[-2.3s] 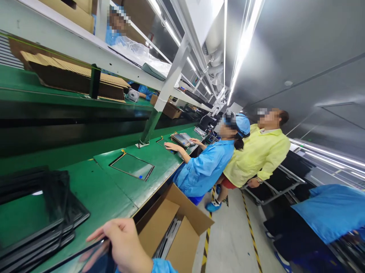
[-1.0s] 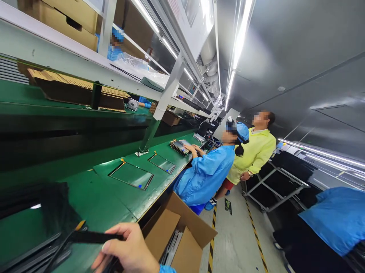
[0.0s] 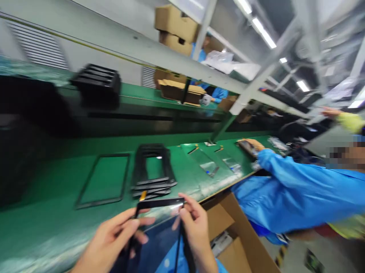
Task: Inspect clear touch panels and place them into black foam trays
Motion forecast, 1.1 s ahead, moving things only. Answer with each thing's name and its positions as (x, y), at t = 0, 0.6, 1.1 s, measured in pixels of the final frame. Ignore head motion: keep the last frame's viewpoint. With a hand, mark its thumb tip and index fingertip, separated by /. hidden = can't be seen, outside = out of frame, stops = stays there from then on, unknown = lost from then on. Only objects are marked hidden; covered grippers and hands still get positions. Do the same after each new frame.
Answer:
clear touch panel with black border: (155, 239) (146, 257) (143, 263)
left hand: (140, 219)/(146, 214) (134, 219)/(143, 223) (138, 216)/(145, 224)
right hand: (178, 207)/(175, 195) (176, 214)/(175, 202) (173, 216)/(172, 203)

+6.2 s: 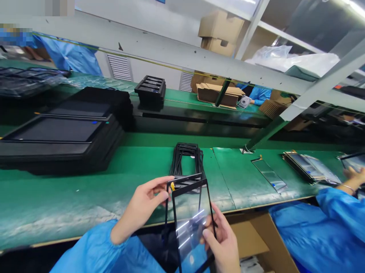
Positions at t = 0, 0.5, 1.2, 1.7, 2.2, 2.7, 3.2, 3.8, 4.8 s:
clear touch panel with black border: (193, 226) (194, 226) (190, 224) (187, 227) (185, 235) (182, 231) (181, 221) (181, 227) (185, 233)
black plastic bezel frame: (185, 216) (186, 219) (187, 221) (187, 227) (185, 235) (182, 231) (181, 221) (181, 227) (185, 233)
left hand: (171, 192)/(174, 179) (172, 196)/(175, 182) (173, 195)/(174, 180) (176, 200)/(176, 186) (173, 207)/(174, 193) (180, 208)/(186, 191) (166, 196)/(161, 186) (180, 204)/(187, 202) (187, 202)/(188, 197)
right hand: (204, 225)/(211, 205) (203, 226)/(213, 205) (201, 221)/(209, 203) (209, 215)/(214, 197) (209, 201)/(206, 198) (203, 204)/(197, 198) (219, 201)/(213, 212) (213, 210)/(209, 206) (222, 203)/(209, 208)

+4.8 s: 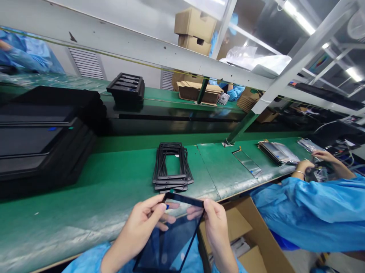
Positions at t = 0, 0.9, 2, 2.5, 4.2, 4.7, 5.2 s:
clear touch panel with black border: (170, 234) (170, 239) (169, 240) (174, 226) (27, 90) hidden hidden
black plastic bezel frame: (170, 234) (170, 239) (169, 240) (174, 226) (27, 90) hidden hidden
left hand: (170, 202)/(173, 197) (164, 200)/(166, 200) (159, 207)/(162, 206) (162, 207)/(167, 198) outside unknown
right hand: (204, 197)/(194, 204) (202, 200)/(195, 192) (197, 197)/(192, 197) (202, 193)/(197, 185) unknown

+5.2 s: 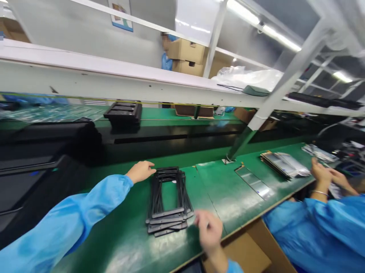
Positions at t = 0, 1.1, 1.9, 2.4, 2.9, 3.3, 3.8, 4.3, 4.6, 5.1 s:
clear touch panel with black border: (254, 182) (232, 217) outside outside outside outside outside outside outside outside
black plastic bezel frame: (168, 193) (157, 243) (167, 272) (173, 272) outside outside outside outside outside outside
left hand: (147, 154)/(146, 150) (131, 224)/(132, 208) (144, 249)/(149, 227) (145, 251)/(149, 227) (145, 251)/(149, 227) (146, 249)/(149, 224) (146, 254)/(149, 232) (141, 268)/(144, 245) (140, 267)/(145, 246) (135, 256)/(138, 238)
right hand: (202, 206)/(203, 199) (244, 233)/(241, 226) (192, 268)/(196, 242) (188, 272)/(194, 244) (188, 271)/(195, 244) (186, 272)/(194, 243) (193, 254)/(197, 228) (183, 243)/(181, 237) (183, 244)/(182, 240) (199, 238)/(192, 252)

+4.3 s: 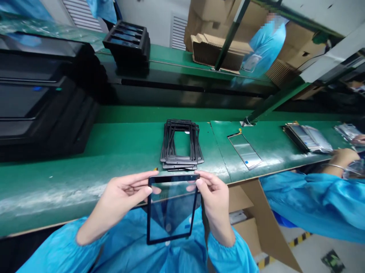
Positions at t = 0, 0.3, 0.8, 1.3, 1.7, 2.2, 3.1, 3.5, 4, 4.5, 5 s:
clear touch panel with black border: (172, 209) (173, 208) (171, 197) (169, 199) (167, 203) (164, 211) (166, 214) (171, 212) (170, 200) (167, 216) (126, 171)
black plastic bezel frame: (172, 209) (173, 208) (171, 197) (169, 199) (167, 203) (164, 211) (166, 214) (171, 212) (170, 200) (167, 216) (126, 171)
left hand: (157, 186)/(158, 173) (156, 186)/(159, 173) (151, 177)/(152, 167) (147, 179)/(147, 170) (160, 187)/(169, 175) (169, 189)/(180, 185) (158, 186)/(165, 184) (165, 198)/(173, 182) (145, 184)/(147, 170) (165, 192)/(175, 190) (96, 190)/(101, 170)
right hand: (195, 178)/(194, 173) (196, 178)/(194, 176) (210, 177)/(200, 186) (210, 177)/(201, 190) (191, 186)/(190, 182) (186, 185)/(181, 174) (191, 178)/(186, 187) (182, 185)/(178, 183) (205, 187)/(203, 182) (195, 190)/(194, 186) (170, 171)/(171, 161)

